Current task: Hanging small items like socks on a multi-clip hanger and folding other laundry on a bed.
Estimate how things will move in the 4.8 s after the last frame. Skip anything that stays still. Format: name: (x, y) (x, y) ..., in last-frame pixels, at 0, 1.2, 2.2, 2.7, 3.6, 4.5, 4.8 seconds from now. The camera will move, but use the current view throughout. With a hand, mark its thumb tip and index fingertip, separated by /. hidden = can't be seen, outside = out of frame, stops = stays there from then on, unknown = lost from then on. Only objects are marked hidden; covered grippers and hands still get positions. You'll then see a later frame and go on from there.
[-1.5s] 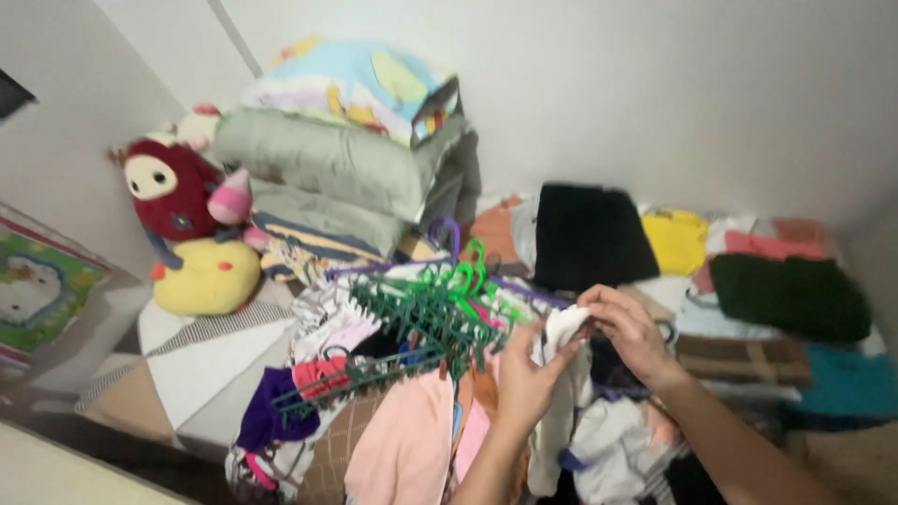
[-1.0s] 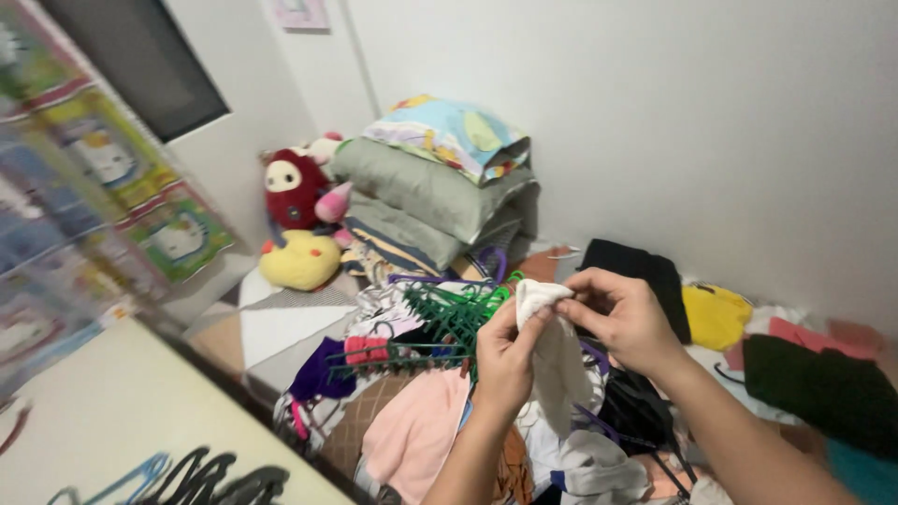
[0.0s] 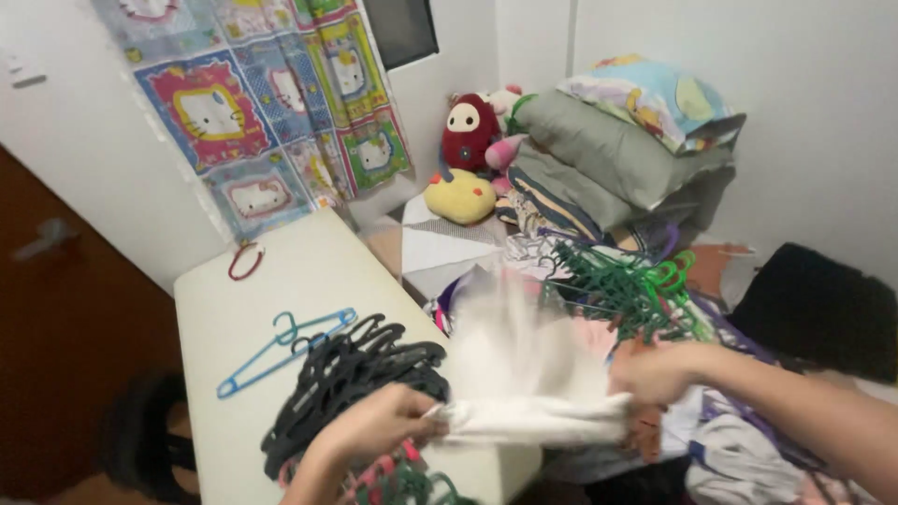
cream embossed towel: (522, 372) (669, 198) (632, 349) (646, 316) (622, 394) (674, 372) (854, 385)
left hand: (436, 440)/(431, 440) (538, 175)/(550, 182) (588, 400)/(593, 392) (578, 332)/(575, 329) (557, 401)/(560, 396) (660, 381)/(668, 371) (822, 378)/(831, 385)
right hand: (625, 393)/(627, 387) (839, 183)/(808, 172) (691, 399)/(678, 386) (708, 340)/(708, 340) (700, 428)/(702, 433) (860, 471)/(874, 466) outside

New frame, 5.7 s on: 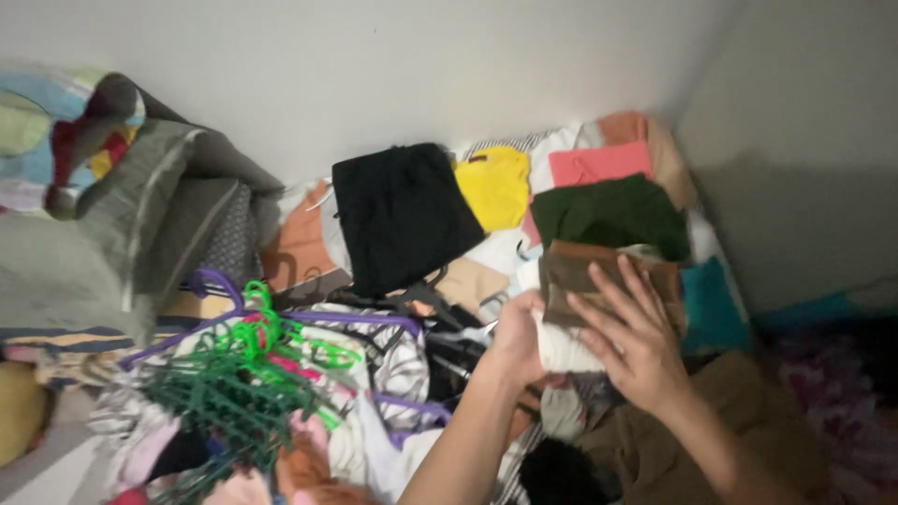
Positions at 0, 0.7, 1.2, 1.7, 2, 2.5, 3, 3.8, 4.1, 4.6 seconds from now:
cream embossed towel: (564, 348) (565, 405) stops
brown striped towel: (606, 288) (566, 336) stops
white and blue socks: hidden (384, 459) (360, 497) outside outside outside (409, 448) (465, 495) (548, 457) (552, 413)
small white washcloth: hidden (458, 489) (460, 467) (446, 503) (410, 493) stops
left hand: (539, 305)/(575, 299) (438, 497)/(427, 471) (346, 497)/(360, 503) outside (349, 495)/(366, 484) outside (404, 447)/(400, 417) outside (520, 494)/(534, 477) (537, 406)/(549, 406)
right hand: (579, 335)/(569, 300) (468, 468)/(463, 449) (481, 440)/(492, 428) outside/(483, 494) (475, 458)/(468, 448) (441, 409)/(433, 418) (431, 413)/(412, 418) (471, 447)/(456, 463) (563, 412)/(549, 403) (567, 386)/(562, 391)

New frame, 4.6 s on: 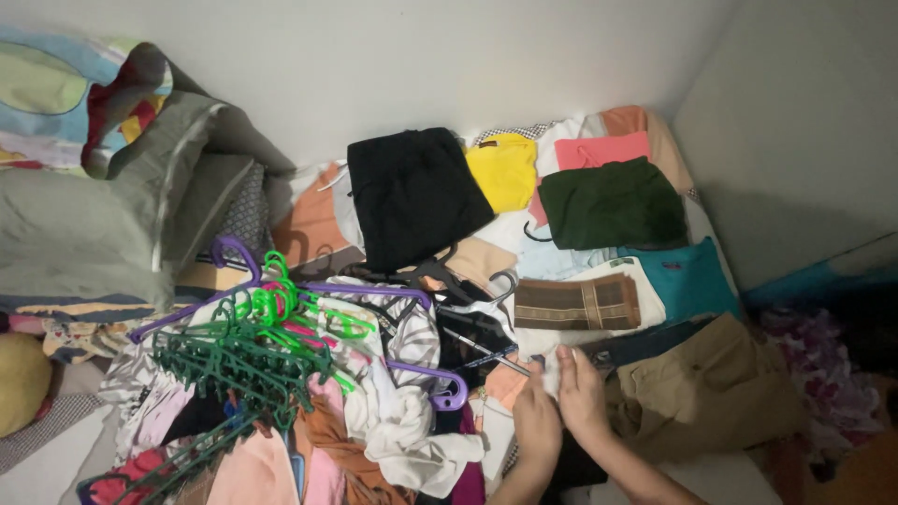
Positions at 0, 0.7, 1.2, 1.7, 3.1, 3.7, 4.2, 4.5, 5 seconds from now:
white and blue socks: (551, 376) (574, 368) (584, 384) stops
small white washcloth: (414, 449) (414, 449) (386, 434) outside outside outside outside outside outside
left hand: (537, 371)/(547, 373) (563, 375)/(555, 366) (420, 466)/(424, 445) outside outside outside unknown
right hand: (565, 352)/(560, 359) (578, 390)/(564, 368) (475, 430)/(475, 424) (331, 487)/(330, 480) outside outside outside outside outside

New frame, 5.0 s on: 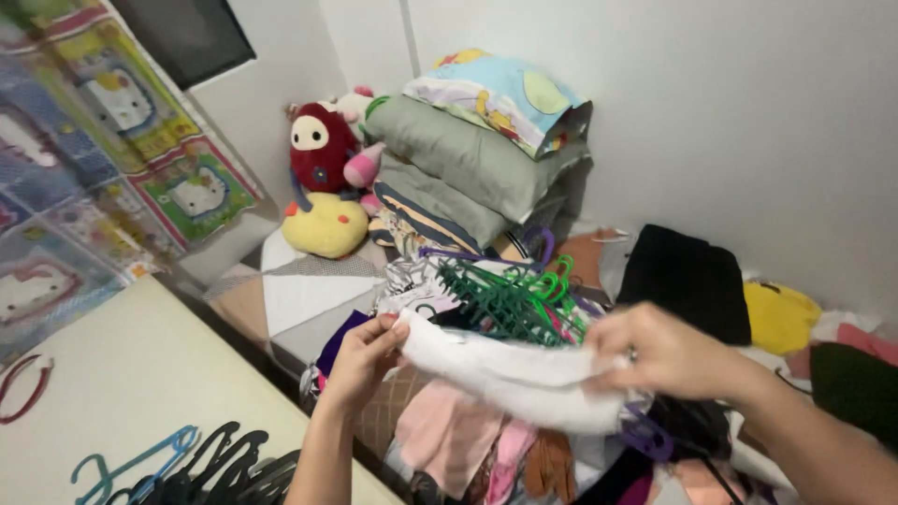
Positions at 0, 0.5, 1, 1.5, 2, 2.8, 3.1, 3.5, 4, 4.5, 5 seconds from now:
brown striped towel: (803, 430) (803, 430) (803, 430) (803, 430) (840, 444) outside outside (796, 430) (834, 429) outside outside
small white washcloth: (512, 372) (510, 321) (530, 418) (540, 407) (766, 404) outside (834, 449) stops
green multi-clip hanger: (425, 341) (425, 341) (425, 341) (425, 341) (425, 341) (425, 341) (425, 341) (425, 341) (459, 337) (501, 256) (586, 169)
light pink washcloth: (449, 435) (449, 435) (449, 435) (449, 435) (449, 435) (449, 435) (449, 435) (449, 435) (449, 435) (607, 321) (704, 277)
brown diamond-pattern cloth: (382, 414) (382, 414) (382, 414) (382, 414) (382, 414) (382, 414) (382, 414) (382, 414) (382, 414) (521, 358) (699, 309)
light grey cloth: hidden hidden hidden hidden hidden hidden hidden hidden hidden (495, 334) (701, 307)
coral red cloth: (404, 322) (404, 322) (404, 322) (404, 322) (404, 322) (404, 322) (404, 322) (404, 322) (404, 322) (441, 356) (536, 262)
dark purple cloth: (341, 344) (341, 344) (341, 344) (341, 344) (341, 344) (341, 344) (341, 344) (341, 344) (341, 344) (353, 341) (495, 312)
left hand: (403, 325)/(403, 332) (427, 327)/(428, 327) (473, 420)/(467, 432) (544, 415)/(545, 402) (726, 390)/(747, 392) (871, 410)/(884, 418) (724, 447)/(717, 440) (641, 396)/(640, 389) (462, 387)/(464, 381) (505, 248)/(460, 247) (646, 142)/(568, 169)
right hand: (593, 376)/(590, 364) (594, 323)/(584, 309) (594, 421)/(594, 411) (567, 413)/(572, 385) (830, 456)/(871, 463) outside outside (763, 424)/(773, 419) (514, 331)/(517, 333) (634, 256)/(611, 243) (721, 267)/(714, 264)

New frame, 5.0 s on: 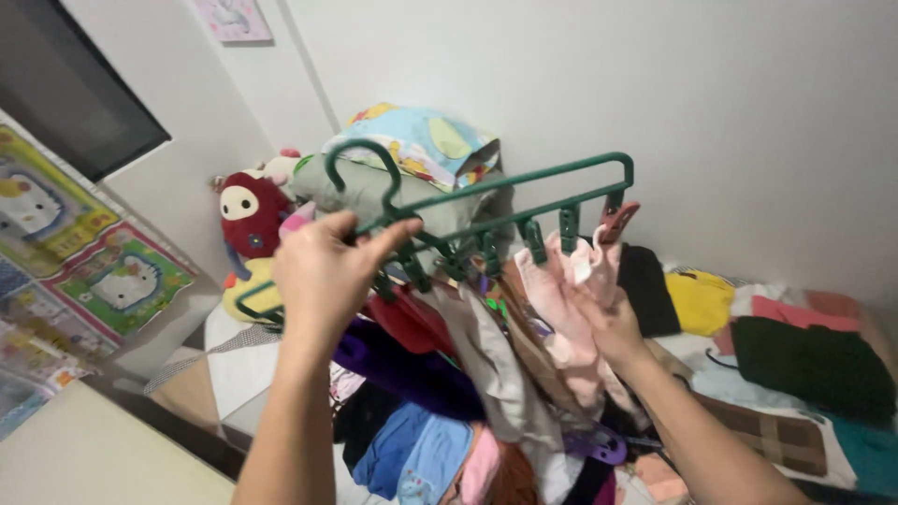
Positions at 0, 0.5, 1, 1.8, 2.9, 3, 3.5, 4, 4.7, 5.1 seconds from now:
green multi-clip hanger: (435, 231) (450, 187) (452, 234) (458, 234) (477, 247) (483, 246) (499, 267) (511, 258) (525, 259) (533, 263)
light pink washcloth: (575, 309) (579, 295) (569, 329) (590, 348) (558, 370) (540, 368) (547, 360) hidden hidden hidden
brown diamond-pattern cloth: (540, 351) (514, 359) (518, 374) (517, 392) hidden hidden (517, 353) (543, 344) (554, 357) hidden
light grey cloth: (491, 365) (475, 324) (481, 341) (485, 347) (474, 366) (470, 361) (475, 373) (492, 366) (505, 365) (522, 358)
coral red cloth: (411, 323) (408, 340) (424, 358) (428, 357) (434, 377) (432, 372) (432, 377) (445, 374) (452, 368) (457, 372)
dark purple cloth: (400, 372) (359, 352) (375, 372) (380, 364) (399, 373) (402, 372) (402, 381) (412, 380) (420, 371) (428, 373)
left hand: (414, 226)/(357, 257) (422, 192)/(355, 237) (441, 225)/(377, 253) (444, 221)/(383, 254) (465, 239)/(414, 264) (468, 241)/(415, 267) (479, 252)/(415, 273) (488, 247)/(438, 278) (500, 250)/(460, 277) (510, 252)/(468, 282)
right hand: (579, 299)/(577, 297) (595, 360)/(594, 357) (627, 255)/(618, 223) (634, 227)/(614, 228) (616, 243)/(603, 241) (618, 238)/(603, 234) (572, 283)/(570, 260) (566, 287)/(569, 247) (568, 277)/(561, 263) (545, 294)/(539, 289)

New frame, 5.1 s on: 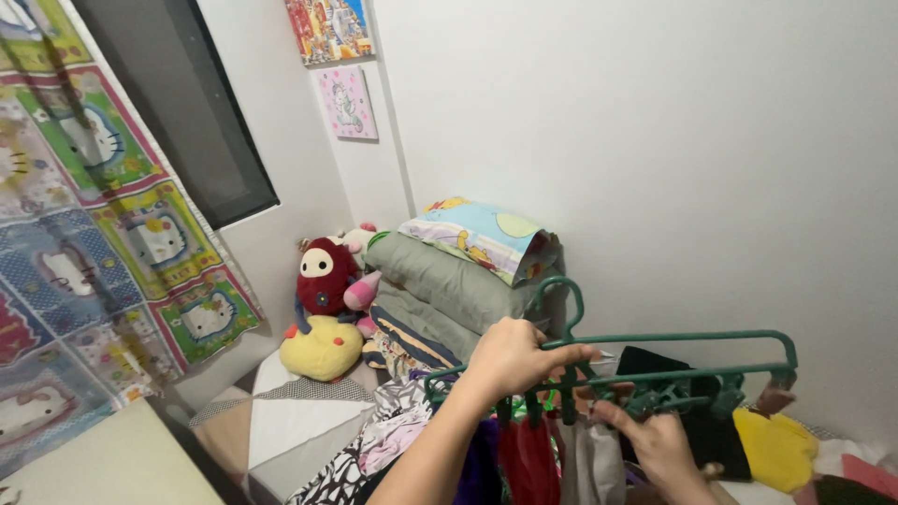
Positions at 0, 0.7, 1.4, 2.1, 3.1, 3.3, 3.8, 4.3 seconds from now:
green multi-clip hanger: (603, 368) (627, 370) (661, 371) (694, 379) (729, 393) (728, 406) (469, 496) outside
light grey cloth: (592, 460) (590, 484) outside outside hidden hidden hidden hidden
coral red cloth: (530, 460) (539, 480) (574, 490) outside outside hidden hidden hidden
dark purple cloth: (481, 463) (488, 485) (512, 491) (533, 496) outside outside outside outside
left hand: (589, 353)/(544, 375) (613, 356)/(568, 380) (644, 363)/(581, 385) (679, 376)/(613, 397) (737, 392)/(665, 418) (742, 403)/(668, 434) (470, 488)/outside outside
right hand: (611, 401)/(604, 395) (592, 398)/(592, 379) (581, 417)/(579, 398) (578, 418)/(586, 400) (587, 447)/(595, 402) (593, 448)/(611, 404) outside outside

